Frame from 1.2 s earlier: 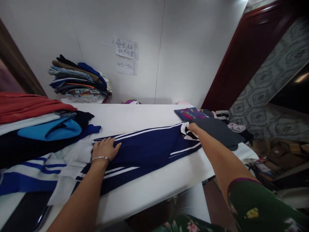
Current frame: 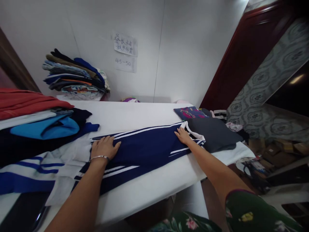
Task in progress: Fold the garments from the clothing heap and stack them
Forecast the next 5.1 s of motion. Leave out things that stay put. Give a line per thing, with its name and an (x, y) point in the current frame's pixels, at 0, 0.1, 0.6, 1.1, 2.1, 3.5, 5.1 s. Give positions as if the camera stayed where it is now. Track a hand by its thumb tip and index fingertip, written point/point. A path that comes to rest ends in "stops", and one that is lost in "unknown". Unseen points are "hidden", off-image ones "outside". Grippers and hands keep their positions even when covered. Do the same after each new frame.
navy shirt with white collar and stripes: (141, 151) (141, 148) (141, 149) (139, 151) (154, 151) (145, 151) (114, 158)
left hand: (119, 141)/(114, 137) (119, 141)/(114, 137) (119, 141)/(113, 137) (118, 141)/(112, 137) (120, 144)/(115, 138) (83, 151)/(64, 155) (47, 149)/(30, 140)
right hand: (175, 131)/(177, 127) (175, 131)/(176, 128) (178, 132)/(179, 129) (186, 128)/(187, 128) (177, 133)/(177, 129) (152, 158)/(147, 150) (168, 145)/(164, 140)

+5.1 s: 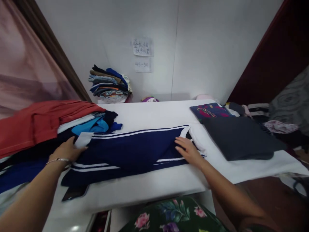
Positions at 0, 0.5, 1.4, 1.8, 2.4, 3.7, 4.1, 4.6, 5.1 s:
navy shirt with white collar and stripes: (133, 152) (129, 152) (137, 148) (138, 148) (139, 149) (136, 152) (137, 151) (147, 153) (143, 153)
left hand: (90, 142)/(81, 135) (175, 137)/(176, 133) (189, 129)/(194, 127) (190, 127)/(191, 127) (194, 136)/(192, 128) (188, 155)/(181, 143) (186, 158)/(180, 146) (116, 156)/(109, 146) (80, 149)/(76, 158)
right hand: (178, 147)/(174, 141) (194, 139)/(194, 136) (200, 143)/(196, 137) (201, 143)/(199, 145) (201, 144)/(201, 146) (183, 138)/(184, 129) (181, 137)/(183, 131) (179, 137)/(179, 132) (149, 147)/(149, 137)

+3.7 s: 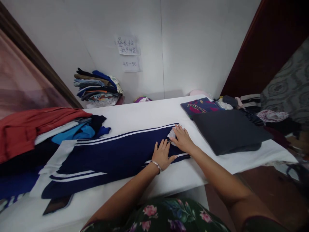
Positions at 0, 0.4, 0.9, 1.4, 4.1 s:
navy shirt with white collar and stripes: (122, 157) (125, 155) (135, 156) (132, 156) (159, 145)
left hand: (176, 155)/(170, 143) (174, 158)/(169, 146) (99, 163)/(92, 154) (61, 160)/(58, 169) (166, 148)/(160, 137)
right hand: (171, 138)/(172, 128) (171, 136)/(173, 129) (169, 136)/(170, 131) (136, 150)/(137, 140) (181, 126)/(172, 130)

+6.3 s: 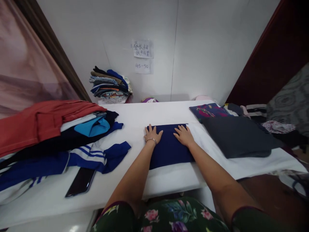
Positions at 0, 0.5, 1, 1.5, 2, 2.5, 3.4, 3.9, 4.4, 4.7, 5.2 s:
left hand: (162, 130)/(155, 127) (160, 132)/(155, 127) (157, 130)/(147, 128) (157, 131)/(148, 128) (153, 134)/(150, 133) (156, 144)/(149, 139) (163, 139)/(155, 133) (162, 139)/(154, 133) (152, 136)/(146, 132) (149, 144)/(140, 140) (154, 161)/(139, 153)
right hand: (174, 134)/(175, 128) (175, 130)/(177, 125) (177, 130)/(179, 126) (185, 135)/(188, 129) (188, 138)/(191, 131) (191, 138)/(195, 130) (173, 135)/(175, 128) (181, 130)/(182, 125) (199, 143)/(202, 138) (196, 145)/(198, 137) (201, 149)/(205, 142)

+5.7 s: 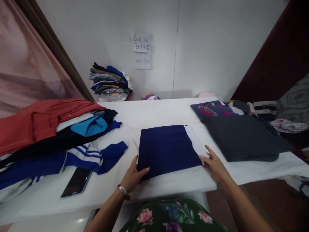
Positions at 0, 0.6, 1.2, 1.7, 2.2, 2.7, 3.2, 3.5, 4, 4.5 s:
navy shirt with white collar and stripes: (170, 150) (170, 151) (169, 151) (168, 150) (169, 151) (167, 150) (170, 145) (179, 138) (203, 112) (214, 105)
left hand: (150, 166)/(137, 155) (145, 159)/(143, 156) (146, 148)/(149, 151) (146, 141)/(146, 145) (148, 143)/(146, 146) (148, 145)/(149, 147) (150, 142)/(150, 140) (161, 131)/(161, 130) (187, 106)/(187, 105) (204, 102)/(199, 103)
right hand: (200, 154)/(205, 146) (201, 151)/(205, 143) (199, 145)/(199, 131) (186, 142)/(186, 129) (188, 137)/(189, 129) (199, 141)/(199, 138) (203, 140)/(200, 125) (212, 132)/(208, 118) (232, 106)/(231, 96) unknown

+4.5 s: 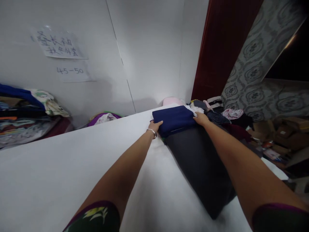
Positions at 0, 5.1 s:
navy shirt with white collar and stripes: (176, 120) (167, 145)
left hand: (163, 119)/(159, 120) outside

